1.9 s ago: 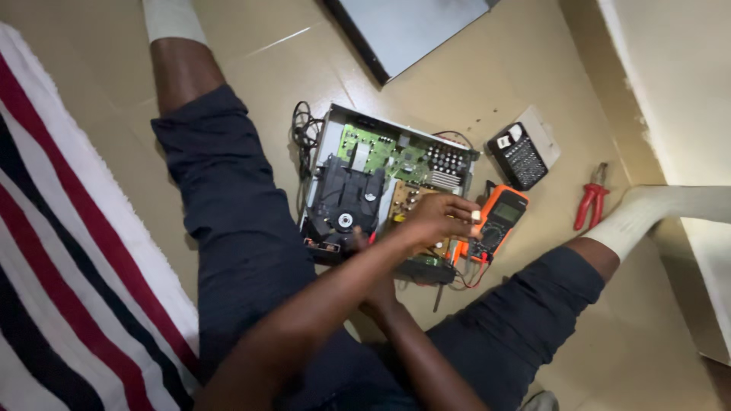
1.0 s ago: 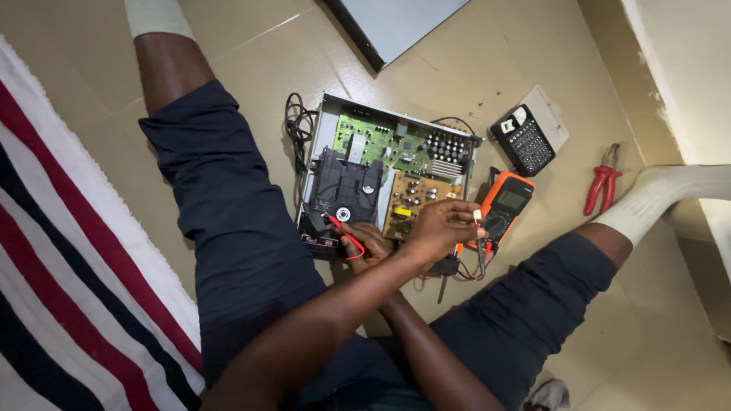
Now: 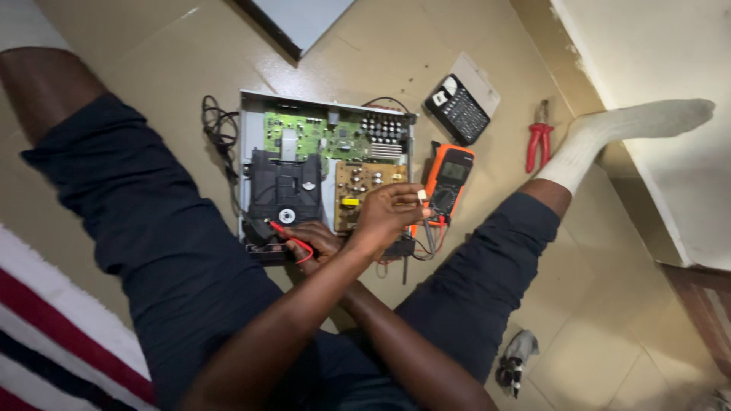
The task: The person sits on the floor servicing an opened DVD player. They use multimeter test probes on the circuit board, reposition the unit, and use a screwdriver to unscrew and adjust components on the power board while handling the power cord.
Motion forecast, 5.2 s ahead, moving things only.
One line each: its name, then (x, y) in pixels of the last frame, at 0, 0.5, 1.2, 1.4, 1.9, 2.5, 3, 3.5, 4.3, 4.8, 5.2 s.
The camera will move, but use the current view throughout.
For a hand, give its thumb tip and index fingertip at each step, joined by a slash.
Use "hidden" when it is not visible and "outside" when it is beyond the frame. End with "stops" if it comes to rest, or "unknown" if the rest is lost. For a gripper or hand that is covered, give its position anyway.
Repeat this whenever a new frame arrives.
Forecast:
red multimeter probe: (289, 235) (298, 235) (294, 235) (304, 240) (444, 309) (435, 252) (432, 252) (431, 252) (431, 242) (406, 312) (351, 293)
black multimeter probe: (428, 232) (434, 231) (431, 232) (431, 231) (421, 217) (417, 226) (419, 215) (419, 215) (421, 214) (423, 219) (424, 228)
wire with white connector: (421, 195) (427, 195) (425, 196) (424, 193) (412, 180) (409, 191) (411, 193) (410, 194) (413, 191) stops
left hand: (426, 213)/(421, 190) (432, 212)/(429, 187) (429, 213)/(426, 189) (427, 209)/(424, 187) (412, 195)/(410, 175) (403, 190)/(406, 187) (404, 190)/(410, 188) (406, 193)/(410, 189) (417, 203)/(412, 185) stops
right hand: (287, 243)/(286, 230) (297, 240)/(293, 228) (294, 242)/(291, 229) (301, 246)/(302, 232) (438, 290)/(435, 280) (423, 236)/(426, 230) (423, 234)/(427, 227) (421, 235)/(424, 229) (421, 227)/(423, 220) (412, 311)/(398, 289) (322, 290)/(312, 261)

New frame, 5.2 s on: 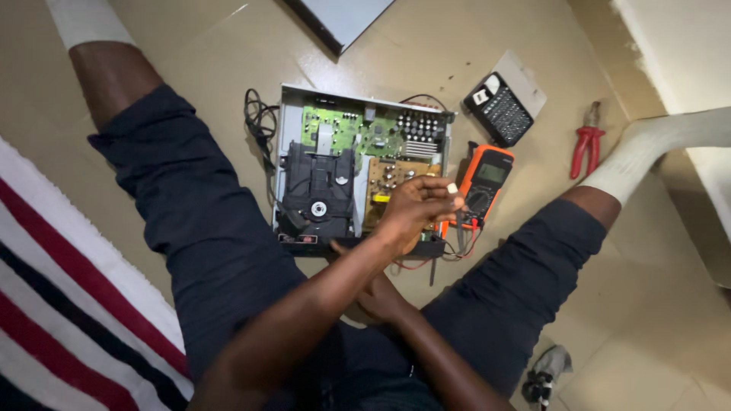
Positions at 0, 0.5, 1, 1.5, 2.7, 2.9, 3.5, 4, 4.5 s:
red multimeter probe: (381, 290) (329, 268) (313, 259) (334, 222) (314, 227) (314, 227) (327, 236) (410, 307) (447, 271)
black multimeter probe: (459, 229) (466, 228) (457, 219) (469, 227) (459, 231) (459, 231) (460, 233) (443, 225) (418, 241)
wire with white connector: (452, 188) (459, 190) (449, 179) (461, 187) (453, 191) (453, 191) (455, 194) (440, 185) (419, 203)
left hand: (454, 202)/(448, 185) (462, 203)/(460, 184) (451, 192)/(450, 172) (465, 200)/(461, 182) (455, 206)/(452, 187) (455, 207)/(454, 187) (458, 209)/(456, 190) (443, 200)/(439, 180) (421, 219)/(418, 197)
right hand: (351, 285)/(343, 256) (320, 257)/(310, 232) (314, 243)/(305, 223) (333, 222)/(328, 214) (317, 227)/(309, 220) (317, 228)/(308, 221) (318, 235)/(316, 228) (401, 304)/(403, 300) (448, 266)/(432, 253)

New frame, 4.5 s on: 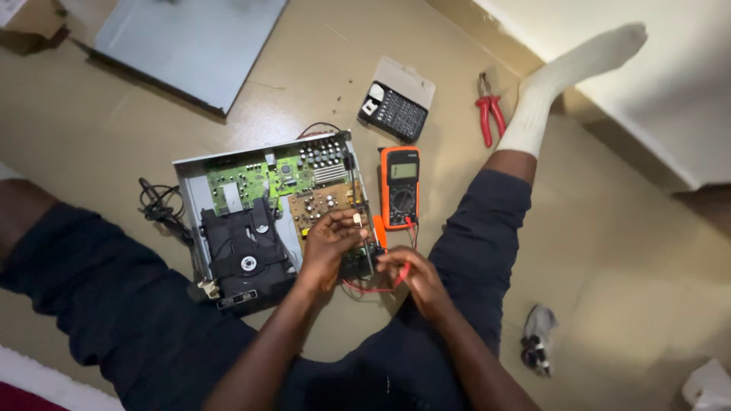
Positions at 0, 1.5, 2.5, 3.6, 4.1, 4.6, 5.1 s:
red multimeter probe: (403, 272) (441, 175) (448, 184) stops
black multimeter probe: (368, 253) (446, 187) (450, 212) stops
wire with white connector: (356, 218) (319, 210) (335, 204) (338, 205) (337, 204) stops
left hand: (363, 232)/(355, 213) (320, 212)/(317, 201) (337, 207)/(344, 198) (338, 210)/(338, 195) (335, 203)/(345, 199) (327, 198)/(337, 209) (331, 196)/(335, 206)
right hand: (402, 267)/(385, 260) (432, 177)/(442, 160) (343, 208)/(335, 194) (344, 210)/(337, 197) (344, 203)/(337, 198) (344, 211)/(343, 206) (336, 220)/(332, 206)

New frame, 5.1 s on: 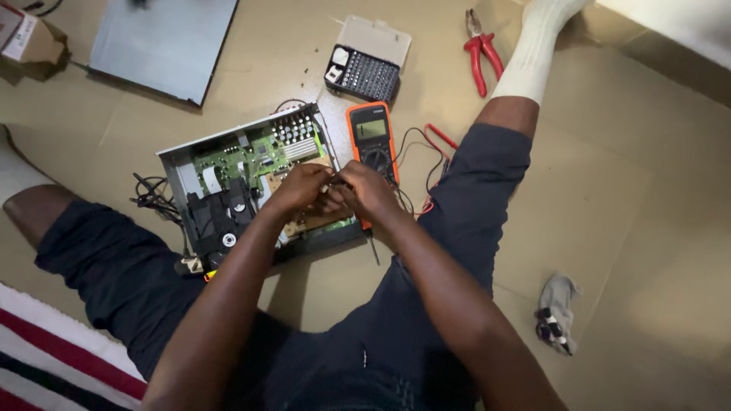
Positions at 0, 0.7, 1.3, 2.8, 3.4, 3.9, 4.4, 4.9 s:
wire with white connector: (336, 178) (346, 178) (353, 184) (355, 182) (342, 174) (336, 156) (335, 159) (333, 164)
left hand: (332, 166)/(340, 176) (343, 171)/(345, 170) (348, 171)/(355, 169) (337, 169)/(348, 165) (335, 156)/(334, 147) (335, 152)/(329, 141) (338, 157)/(327, 141) (327, 152)/(319, 141)
right hand: (339, 190)/(335, 176) (347, 194)/(350, 188) (356, 202)/(359, 198) (358, 200)/(354, 193) (347, 192)/(350, 186) (348, 182)/(351, 180) stops

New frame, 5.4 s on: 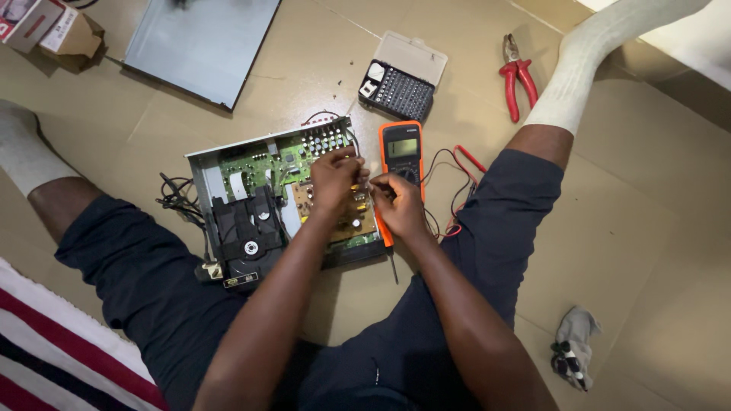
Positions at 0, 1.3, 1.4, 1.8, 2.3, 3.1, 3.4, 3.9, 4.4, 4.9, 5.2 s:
wire with white connector: (364, 172) (365, 186) (364, 187) (362, 188) (361, 189) (360, 188) (360, 189) (365, 189) (386, 198) stops
left hand: (361, 157)/(357, 148) (360, 195)/(361, 186) (360, 196)/(360, 188) (359, 194)/(355, 189) (356, 192)/(352, 188) (352, 190)/(353, 187) (355, 190)/(357, 185) (360, 202)/(364, 183) (378, 200)/(381, 180) (378, 195)/(388, 191) (374, 200)/(387, 196)
right hand: (371, 188)/(373, 183) (370, 191)/(361, 169) (369, 189)/(363, 174) (367, 195)/(360, 188) (363, 188)/(362, 183) (361, 188)/(362, 181) (362, 183)/(364, 179) (373, 188)/(376, 184) (394, 202)/(394, 199) (392, 213)/(395, 212) (389, 215)/(392, 215)

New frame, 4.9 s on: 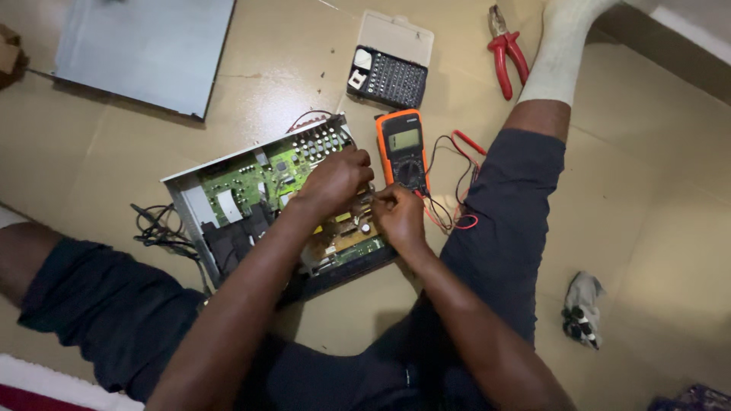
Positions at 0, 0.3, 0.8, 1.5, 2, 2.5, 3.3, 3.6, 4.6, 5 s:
wire with white connector: (372, 192) (372, 192) (380, 189) (386, 191) (374, 191) (353, 196) (353, 196) (349, 175) (362, 166) (373, 163)
left hand: (360, 185)/(369, 179) (357, 191)/(369, 185) (371, 183)/(378, 178) (387, 180)/(383, 165) (373, 175)/(371, 171) (344, 219)/(335, 204) (322, 180)/(322, 163) (330, 180)/(335, 159) (285, 216)/(280, 207) (309, 210)/(300, 199)
right hand: (375, 202)/(378, 200) (373, 204)/(376, 203) (381, 197)/(386, 200) (385, 193)/(393, 193) (393, 207)/(396, 204) (395, 198)/(394, 196) (365, 197)/(365, 192) (352, 179)/(350, 169) (377, 163)/(374, 157) (391, 159)/(392, 152)

